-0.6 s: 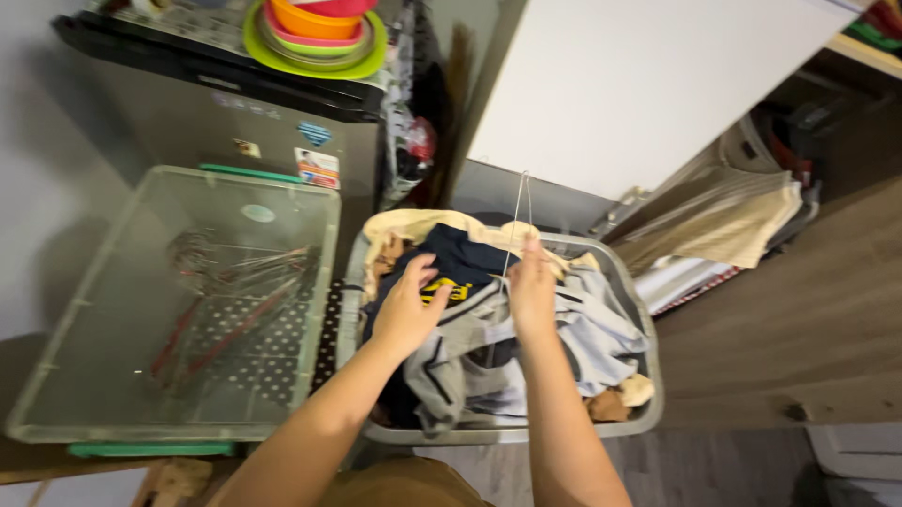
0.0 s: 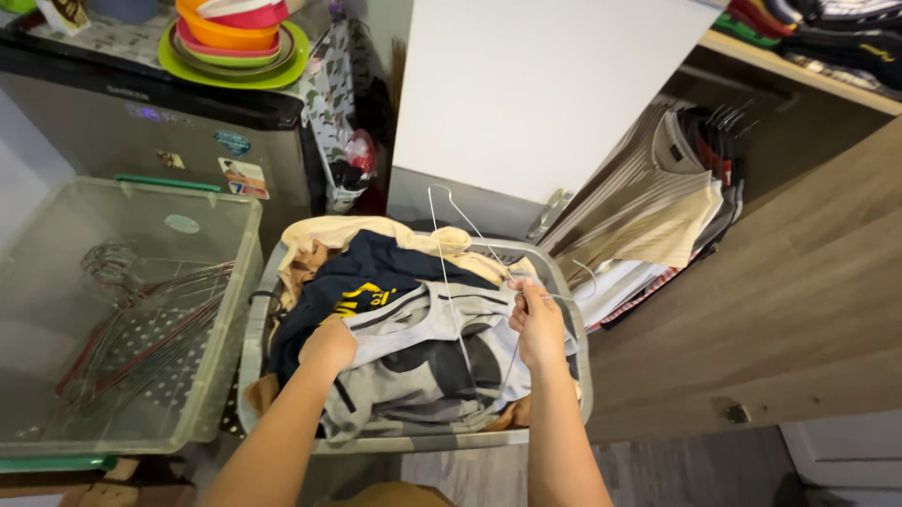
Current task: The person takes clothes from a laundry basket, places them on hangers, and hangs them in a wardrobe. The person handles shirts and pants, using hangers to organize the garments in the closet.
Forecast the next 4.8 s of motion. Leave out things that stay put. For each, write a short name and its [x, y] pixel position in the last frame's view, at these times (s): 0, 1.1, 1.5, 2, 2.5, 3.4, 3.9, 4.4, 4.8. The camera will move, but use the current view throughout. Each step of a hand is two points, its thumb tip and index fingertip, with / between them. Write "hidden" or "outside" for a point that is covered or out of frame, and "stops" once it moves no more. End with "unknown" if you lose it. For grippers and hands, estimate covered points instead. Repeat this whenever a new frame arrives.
white wire hanger: [493, 282] [465, 258] [455, 243] [450, 234] [433, 212] [562, 213] outside outside outside
gray Mickey Mouse sweatshirt: [430, 359] [443, 343] [417, 333] [414, 319] [412, 316] [487, 332] [721, 352] [848, 488] outside
left hand: [345, 327]/[339, 317] [404, 294]/[401, 282] [355, 265]/[354, 257] [372, 247]/[369, 242] [349, 248]/[345, 242] [434, 264]/[411, 221] [694, 351]/[696, 352] [864, 459]/[854, 439] [748, 418]/[750, 401]
right hand: [531, 281]/[515, 288] [486, 198]/[505, 232] [470, 213]/[483, 240] [457, 214]/[474, 236] [438, 202]/[436, 201] [632, 273]/[630, 277] [899, 448]/[868, 445] outside outside

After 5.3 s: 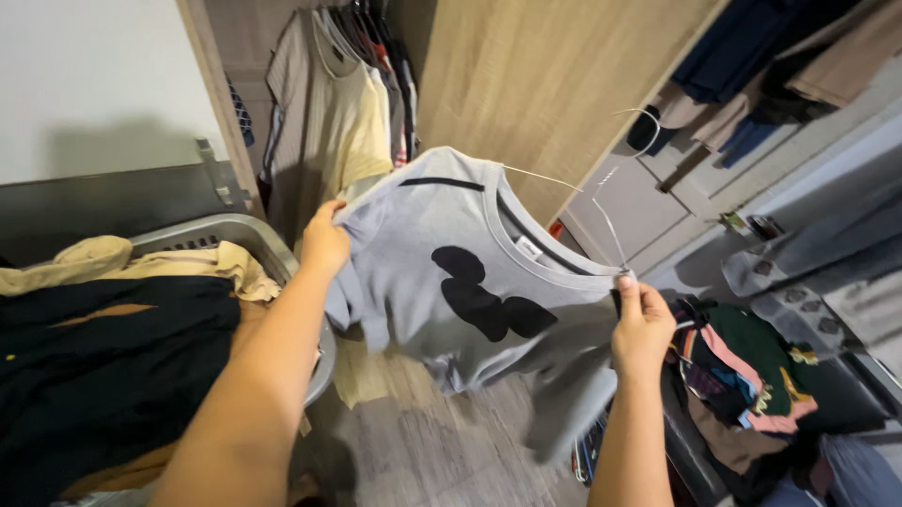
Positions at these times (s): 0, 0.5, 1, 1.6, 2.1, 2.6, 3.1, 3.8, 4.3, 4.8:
white wire hanger: [581, 193] [385, 163] [295, 61] [337, 56] [257, 73] [310, 20] [306, 17] [297, 11] [297, 11] hidden
gray Mickey Mouse sweatshirt: [479, 293] [387, 269] [296, 196] [324, 179] [282, 171] [285, 126] [300, 140] [294, 134] stops
left hand: [340, 228]/[340, 200] [309, 242]/[316, 229] [290, 235]/[297, 225] [292, 193]/[296, 180] [328, 211]/[302, 178] [321, 213]/[314, 190] [310, 224]/[307, 208] [256, 243]/[236, 219] [172, 376]/[106, 355] [170, 402]/[143, 383]
right hand: [623, 279]/[615, 286] [455, 226]/[447, 235] [373, 152]/[363, 152] [395, 136]/[386, 136] [305, 125]/[296, 129] [334, 64]/[333, 70] [348, 128]/[354, 135] [292, 189]/[297, 157] [205, 312]/[218, 261] [190, 362]/[200, 309]

